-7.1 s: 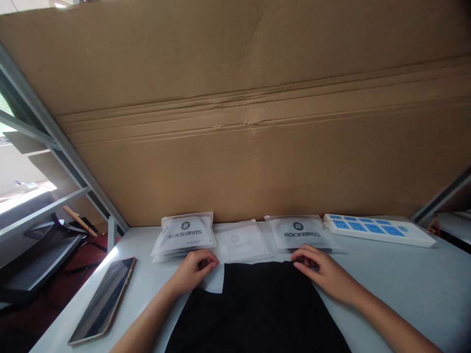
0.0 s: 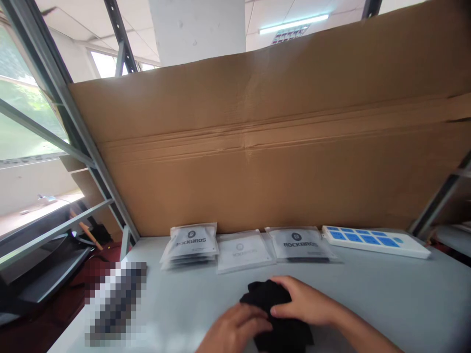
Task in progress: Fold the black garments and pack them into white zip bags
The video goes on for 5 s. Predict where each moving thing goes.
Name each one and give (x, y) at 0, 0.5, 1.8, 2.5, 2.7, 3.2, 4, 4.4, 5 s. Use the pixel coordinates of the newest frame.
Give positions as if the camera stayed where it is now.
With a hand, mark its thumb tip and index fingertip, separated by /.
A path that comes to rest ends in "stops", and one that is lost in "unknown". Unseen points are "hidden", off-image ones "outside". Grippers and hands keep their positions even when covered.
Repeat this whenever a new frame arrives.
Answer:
black garment: (274, 314) (286, 319) (275, 277) (273, 302) (274, 303) (277, 307) hidden hidden hidden
white ROCKBROS zip bag: (245, 251) (249, 261) (236, 294) (238, 295) (242, 297) (248, 301) (247, 300) (248, 303) (244, 305)
left hand: (263, 337)/(269, 319) (237, 301)/(243, 283) (245, 284)/(239, 295) (259, 291)/(256, 311) (258, 286)/(254, 305) (269, 345)/(264, 273) (275, 342)/(262, 272) (277, 345)/(264, 276) (273, 339)/(261, 274)
right hand: (275, 316)/(263, 286) (298, 341)/(277, 311) (278, 267)/(281, 257) (263, 294)/(250, 283) (263, 294)/(251, 279) (269, 295)/(271, 285) (274, 321)/(266, 331) (282, 299)/(267, 299) (284, 317)/(277, 323)

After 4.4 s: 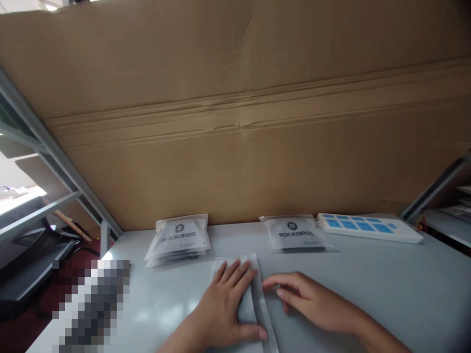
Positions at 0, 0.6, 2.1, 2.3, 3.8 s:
white ROCKBROS zip bag: (240, 303) (236, 306) (230, 310) (231, 319) (234, 307)
right hand: (276, 297)/(260, 295) (278, 315)/(271, 322) (258, 303)/(260, 314) (259, 324)/(258, 333) (258, 283)/(271, 302)

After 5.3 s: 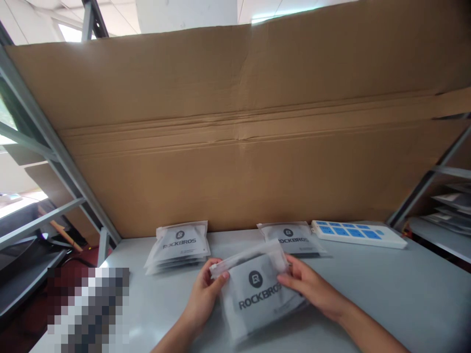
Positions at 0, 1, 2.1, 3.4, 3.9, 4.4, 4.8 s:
white ROCKBROS zip bag: (258, 292) (289, 234) stops
white ROCKBROS zip bag: (180, 242) (180, 242) (180, 242) (182, 242) (202, 254) (249, 301) (251, 311)
left hand: (230, 273)/(225, 268) (250, 302)/(245, 308) (229, 302)/(240, 303) (189, 261)/(197, 247) (195, 269)/(210, 249) (269, 334)/(277, 326) (213, 277)/(219, 284)
right hand: (276, 277)/(268, 259) (304, 246)/(300, 237) (263, 284)/(257, 291) (265, 290)/(259, 295) (262, 280)/(258, 287) (268, 294)/(261, 292) (270, 295)/(266, 297)

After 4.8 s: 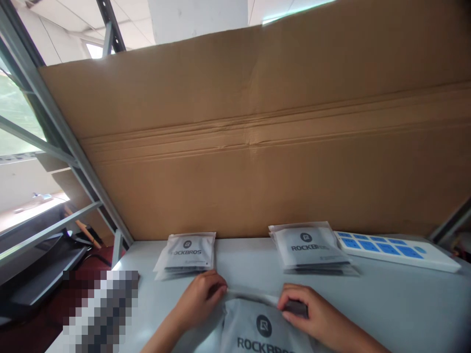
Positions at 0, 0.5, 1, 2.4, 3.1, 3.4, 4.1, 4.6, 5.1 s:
white ROCKBROS zip bag: (263, 331) (266, 337) (268, 345) (257, 339) (249, 342) (249, 342) (247, 346) (252, 345) (246, 345)
black garment: hidden hidden hidden hidden outside (273, 327) (277, 326) (283, 339) (289, 311)
left hand: (223, 287)/(228, 296) (231, 307)/(231, 294) (236, 311)/(234, 293) (234, 294)/(239, 288) (234, 311)/(245, 323) (235, 300)/(242, 310) (235, 303)/(245, 311) (236, 306)/(248, 313) (235, 297)/(242, 304)
right hand: (285, 314)/(280, 315) (283, 311)/(279, 310) (237, 305)/(234, 311) outside/(269, 336) outside (264, 347)/(251, 340) outside/(263, 319) outside/(264, 350) (287, 296)/(277, 273)

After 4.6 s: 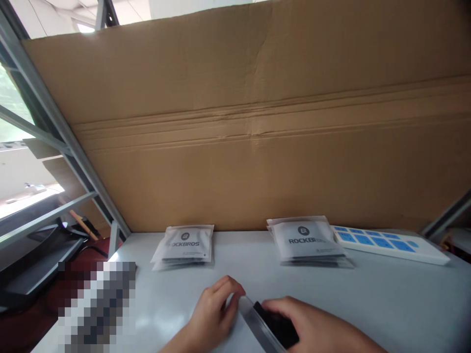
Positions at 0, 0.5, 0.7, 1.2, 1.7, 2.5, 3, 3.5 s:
white ROCKBROS zip bag: (249, 333) (242, 333) (248, 328) (192, 329) (170, 324) (163, 314) stops
black garment: (278, 327) (284, 300) (299, 270) (297, 273) (298, 318) (301, 319) (304, 323) (287, 329)
left hand: (233, 295)/(245, 303) (232, 287)/(239, 294) (225, 277)/(231, 283) (207, 283)/(214, 287) (189, 279)/(197, 288) outside outside/(280, 315) outside/(242, 329)
right hand: outside/(259, 337) (284, 286)/(274, 264) (299, 259)/(294, 248) (297, 263)/(292, 249) (298, 309)/(285, 285) (320, 321)/(319, 316) (337, 331)/(331, 325) (339, 329)/(332, 323)

